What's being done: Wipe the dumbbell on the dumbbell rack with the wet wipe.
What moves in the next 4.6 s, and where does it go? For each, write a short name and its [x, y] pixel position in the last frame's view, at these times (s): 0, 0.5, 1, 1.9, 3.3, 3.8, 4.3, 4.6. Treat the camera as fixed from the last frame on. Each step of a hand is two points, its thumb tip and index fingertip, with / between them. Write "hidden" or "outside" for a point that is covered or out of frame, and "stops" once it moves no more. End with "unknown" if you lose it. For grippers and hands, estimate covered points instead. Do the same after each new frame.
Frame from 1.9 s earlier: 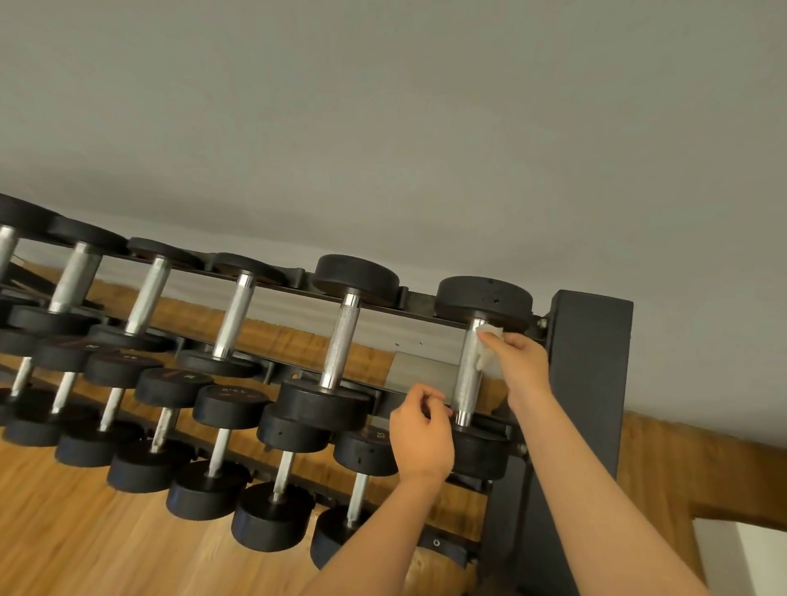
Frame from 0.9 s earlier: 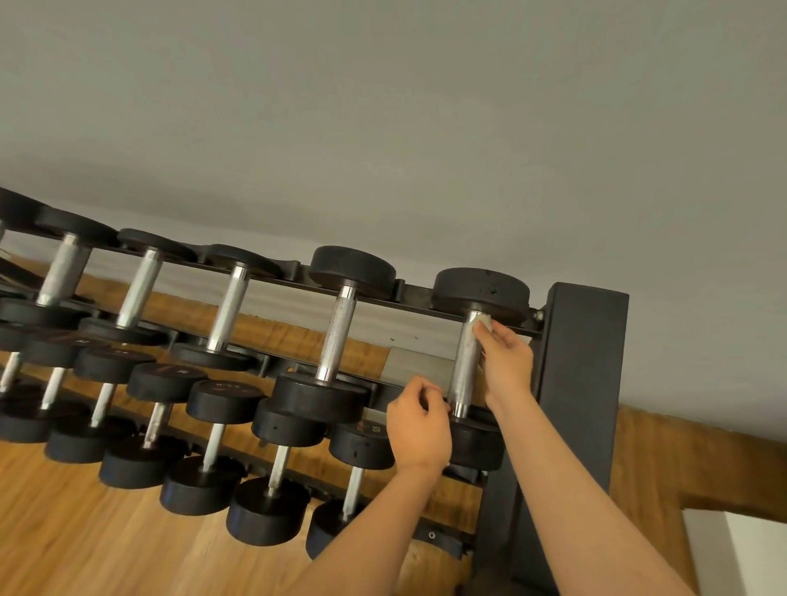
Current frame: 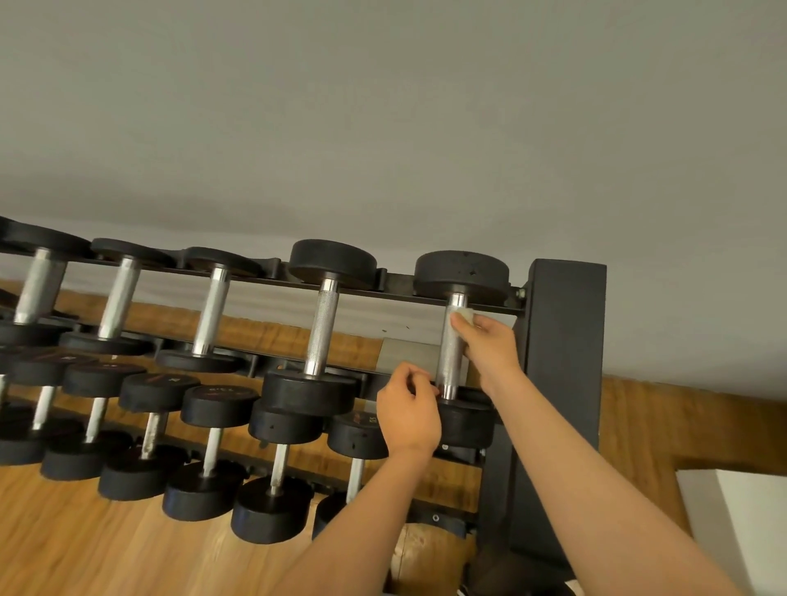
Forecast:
white wet wipe: [465, 320] [468, 354] [462, 377] [472, 311] [469, 304] [463, 340] [474, 307] [469, 302]
right hand: [452, 314]/[453, 312] [460, 345]/[458, 362] [443, 378]/[465, 397] [451, 308]/[457, 311] [454, 293]/[456, 307] [443, 346]/[452, 349] [464, 306]/[467, 304] [456, 294]/[459, 312]

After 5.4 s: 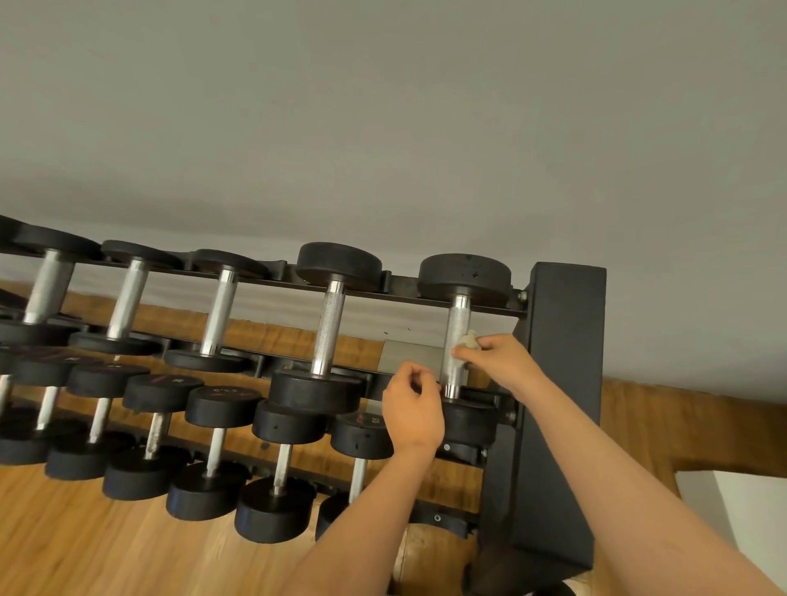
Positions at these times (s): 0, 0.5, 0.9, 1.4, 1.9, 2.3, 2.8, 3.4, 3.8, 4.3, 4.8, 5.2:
white wet wipe: [466, 344] [462, 381] [460, 373] [431, 368] [443, 381] [441, 376] [456, 368] [464, 324] [465, 303] [461, 306] [446, 378] [444, 364]
left hand: [425, 372]/[435, 381] [424, 374]/[434, 381] [436, 364]/[440, 351] [428, 370]/[433, 373] [451, 390]/[439, 370] [449, 385]/[441, 374] [462, 364]/[453, 364] [465, 320]/[454, 318] [463, 298]/[452, 300] [459, 303]/[448, 304] [456, 387]/[442, 375] [446, 358]/[440, 355]
right hand: [450, 350]/[456, 359] [445, 389]/[475, 403] [451, 389]/[464, 368] [487, 347]/[470, 356] [494, 347]/[475, 358] [490, 344]/[471, 358] [494, 343]/[474, 355] stops

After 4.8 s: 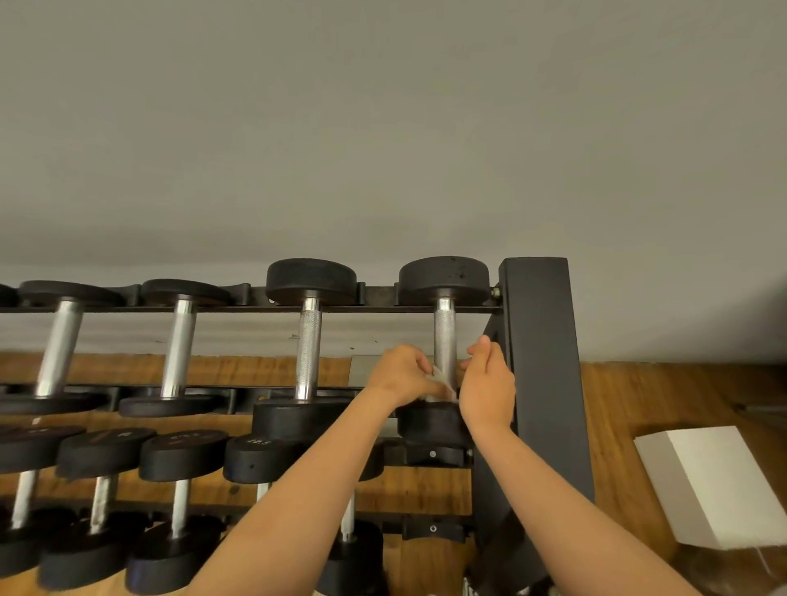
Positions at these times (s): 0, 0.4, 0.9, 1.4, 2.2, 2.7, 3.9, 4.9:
white wet wipe: [440, 382] [436, 368] [445, 324] [423, 342] [439, 257] [410, 251] [464, 240] [452, 269]
left hand: [451, 389]/[436, 379] [437, 362]/[431, 360] [441, 319]/[434, 321] [422, 345]/[424, 336] [423, 319]/[440, 272] [434, 292]/[399, 250] [486, 311]/[462, 248] [445, 338]/[403, 309]
right hand: [486, 338]/[466, 356] [486, 338]/[465, 355] [483, 339]/[465, 355] [486, 338]/[466, 356] [482, 339]/[461, 353] [483, 341]/[462, 356] [484, 340]/[462, 356] [480, 289]/[490, 246]

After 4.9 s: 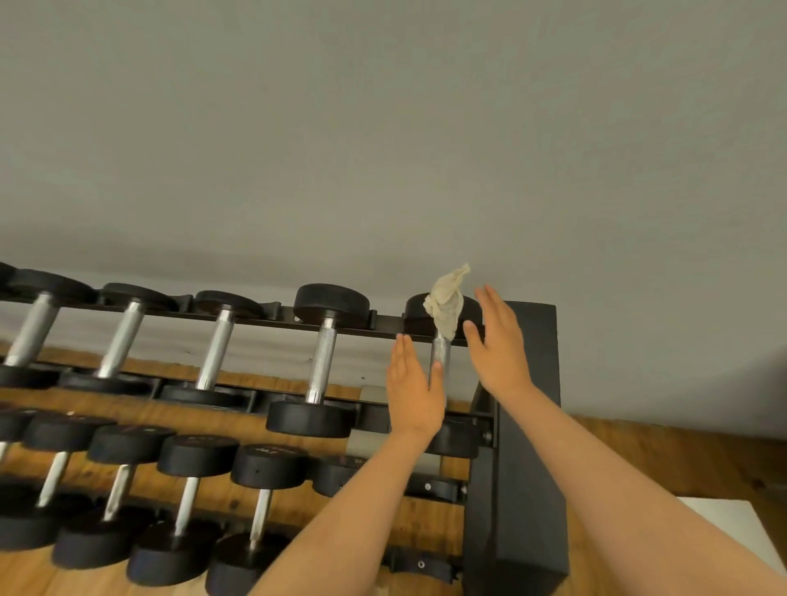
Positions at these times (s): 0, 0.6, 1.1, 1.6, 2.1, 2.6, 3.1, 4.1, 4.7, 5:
white wet wipe: [446, 302] [464, 288] [476, 297] [475, 334] [474, 290] [419, 299] [373, 292] [62, 443] outside outside
left hand: [436, 359]/[404, 332] [430, 363]/[408, 349] [429, 364]/[409, 350] [429, 365]/[409, 352] [428, 364]/[409, 352] [426, 363]/[407, 352] [350, 357]/[337, 336] outside outside outside
right hand: [467, 320]/[479, 286] [429, 333]/[434, 297] [447, 314]/[475, 284] [446, 344]/[470, 311] [446, 314]/[458, 280] [434, 346]/[417, 326] [381, 343]/[365, 325] [64, 460]/[31, 446] outside outside

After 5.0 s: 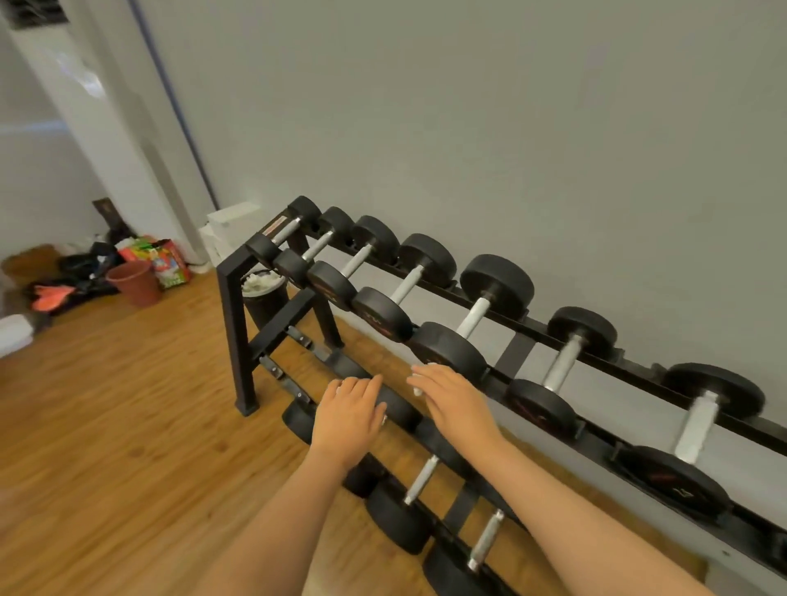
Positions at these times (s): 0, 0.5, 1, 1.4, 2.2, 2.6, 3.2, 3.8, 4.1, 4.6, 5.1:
white wet wipe: [418, 390] [330, 322] [312, 346] [339, 355] [345, 364] [353, 366] [357, 378] [337, 361] [327, 356] [319, 362] [318, 366]
left hand: [384, 400]/[378, 374] [300, 330]/[298, 315] [289, 352]/[293, 340] [318, 388]/[317, 374] [316, 400]/[310, 383] [316, 400]/[311, 384] [316, 400]/[312, 385] [312, 398]/[307, 385] [312, 397]/[309, 386] [313, 398]/[309, 386] [293, 384]/[295, 367]
right hand: [423, 400]/[409, 379] [334, 333]/[326, 319] [318, 351]/[313, 343] [334, 375]/[328, 362] [330, 377]/[340, 358] [335, 376]/[350, 359] [335, 376]/[363, 371] [318, 380]/[334, 359] [313, 377]/[327, 357] [314, 372]/[317, 353] [299, 407]/[306, 403]

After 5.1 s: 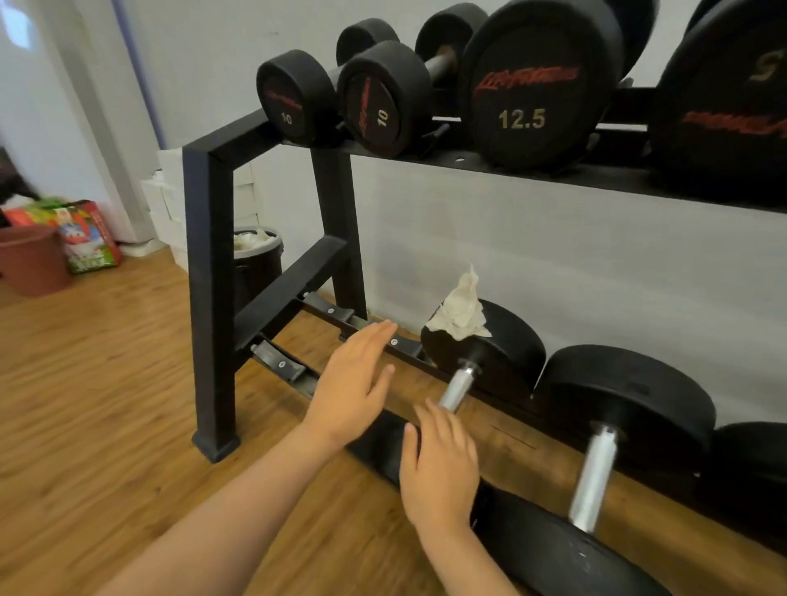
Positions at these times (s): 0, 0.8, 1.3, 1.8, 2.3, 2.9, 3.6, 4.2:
white wet wipe: [460, 311] [466, 303] [448, 308] [430, 323] [423, 342] [420, 339] [433, 306] [423, 347]
left hand: [392, 361]/[395, 319] [488, 334]/[474, 287] [475, 362]/[452, 292] [462, 363]/[441, 308] [459, 367]/[438, 328] [458, 357]/[441, 335] [464, 347]/[448, 293] [451, 363]/[449, 346]

